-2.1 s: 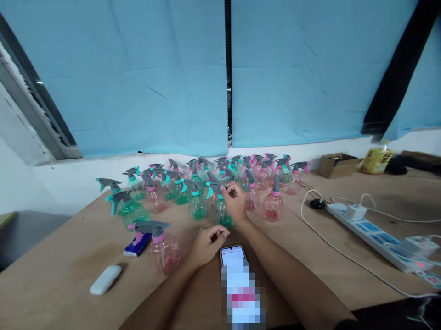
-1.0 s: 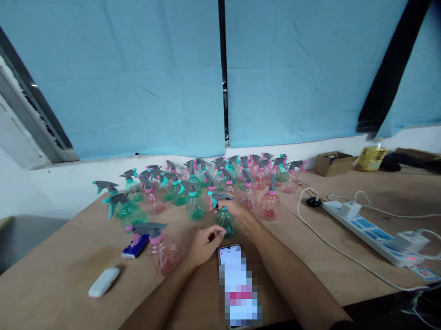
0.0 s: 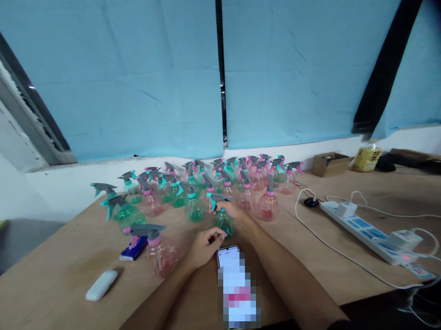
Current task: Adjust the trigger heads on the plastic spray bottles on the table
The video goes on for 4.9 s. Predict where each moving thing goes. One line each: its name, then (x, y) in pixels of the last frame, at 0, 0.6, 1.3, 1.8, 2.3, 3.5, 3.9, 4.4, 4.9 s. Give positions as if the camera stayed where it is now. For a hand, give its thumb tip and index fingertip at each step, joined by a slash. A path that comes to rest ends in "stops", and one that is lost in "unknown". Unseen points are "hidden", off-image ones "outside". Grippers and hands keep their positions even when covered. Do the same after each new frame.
green spray bottle: (222, 217) (221, 217) (219, 215) (207, 221) (183, 229) (179, 226) stops
green spray bottle: (194, 205) (194, 205) (194, 205) (194, 205) (194, 205) (201, 211) (220, 213) (221, 217) (222, 218)
left hand: (224, 236)/(226, 240) (223, 237)/(223, 243) (218, 235)/(219, 240) (225, 244)/(228, 249) (218, 238)/(222, 240) (216, 234)/(218, 237) (216, 232)/(218, 240) (220, 231)/(221, 232) (223, 232)/(224, 240)
right hand: (218, 208)/(211, 209) (218, 208)/(211, 208) (212, 204)/(208, 198) (201, 207)/(202, 212) (177, 219)/(184, 220) (206, 196)/(204, 195) (211, 198)/(214, 186) (208, 207)/(205, 206) (214, 208)/(206, 208)

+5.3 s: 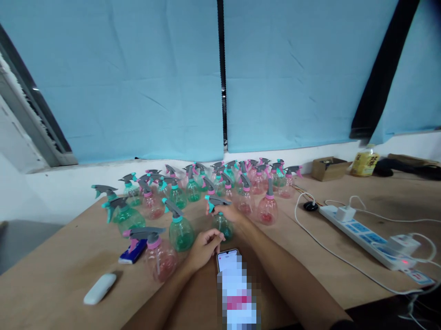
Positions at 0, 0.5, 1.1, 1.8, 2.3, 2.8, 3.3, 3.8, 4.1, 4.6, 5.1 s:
green spray bottle: (222, 220) (221, 220) (221, 220) (220, 217) (208, 218) (202, 213) (196, 213) stops
pink spray bottle: (212, 192) (212, 192) (212, 192) (212, 192) (212, 192) (212, 192) (212, 192) (212, 192) (209, 200) (211, 203) (212, 208)
left hand: (223, 235)/(224, 243) (223, 235)/(223, 243) (223, 236)/(223, 245) (220, 233)/(222, 240) (222, 233)/(223, 238) (216, 231)/(216, 228) (217, 231)/(216, 230) (215, 225)/(207, 216) (215, 226)/(206, 216) (215, 226)/(209, 220) (215, 228)/(209, 226)
right hand: (213, 210)/(206, 208) (214, 211)/(206, 209) (215, 211)/(207, 211) (214, 206)/(210, 200) (209, 214)/(209, 213) (203, 214)/(205, 202) (206, 216)/(203, 207) (213, 206)/(219, 191) (210, 207)/(217, 192) (209, 212)/(215, 195) (213, 196)/(218, 185)

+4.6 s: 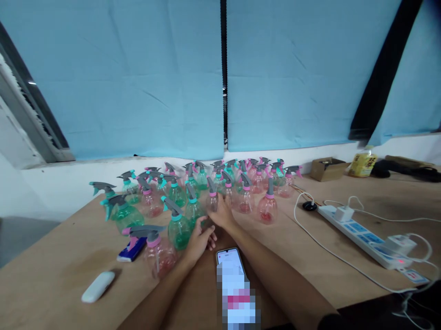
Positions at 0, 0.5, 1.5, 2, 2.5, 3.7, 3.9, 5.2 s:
pink spray bottle: (213, 201) (216, 206) (225, 218) (225, 217) (225, 217) (224, 219) (224, 218) (213, 201)
left hand: (214, 225)/(209, 218) (214, 226)/(208, 225) (218, 230)/(214, 233) (218, 230)/(214, 233) (218, 230)/(213, 233) (217, 231)/(213, 233) (217, 231)/(213, 233) (217, 229)/(217, 223)
right hand: (209, 210)/(215, 194) (213, 195)/(218, 183) (217, 209)/(214, 210) (217, 209)/(211, 210) (217, 209)/(210, 210) (217, 209)/(211, 210) (216, 210)/(211, 211) (213, 204)/(214, 191)

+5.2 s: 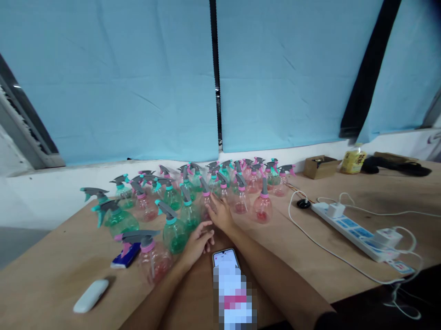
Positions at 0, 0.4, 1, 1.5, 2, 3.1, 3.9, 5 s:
pink spray bottle: (224, 192) (224, 192) (224, 193) (223, 197) (222, 207) (219, 219) stops
left hand: (213, 231)/(213, 225) (213, 231)/(214, 225) (215, 231)/(215, 226) (214, 232)/(215, 227) (214, 231)/(214, 228) (216, 233)/(218, 240) stops
right hand: (209, 206)/(209, 193) (210, 207)/(209, 198) (220, 203)/(221, 188) (219, 202)/(217, 194) (218, 199)/(224, 185) (211, 214)/(208, 213) stops

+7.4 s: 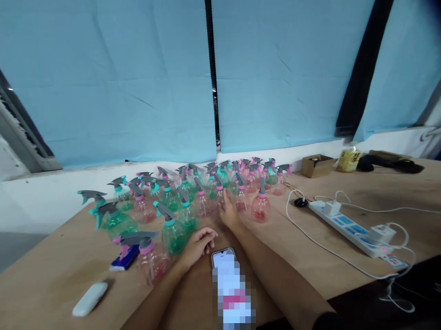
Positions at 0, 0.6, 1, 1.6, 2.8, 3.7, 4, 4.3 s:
pink spray bottle: (240, 196) (240, 196) (240, 196) (237, 200) (220, 223) stops
right hand: (221, 205)/(225, 188) (225, 206)/(229, 190) (232, 201)/(240, 187) (232, 194)/(246, 185) (213, 216)/(212, 218) stops

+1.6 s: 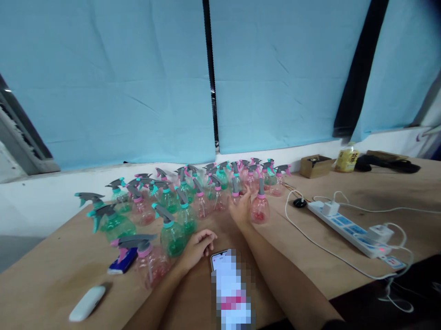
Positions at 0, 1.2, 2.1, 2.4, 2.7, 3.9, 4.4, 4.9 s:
pink spray bottle: (236, 202) (219, 224) (221, 226) (221, 225) (221, 225) (228, 208) (235, 202) (237, 199)
right hand: (231, 196)/(245, 186) (212, 218)/(211, 220) (214, 219)/(210, 218) (214, 219)/(210, 218) (214, 218)/(209, 218) (223, 202)/(226, 191) (231, 198)/(238, 188) (235, 200)/(238, 185)

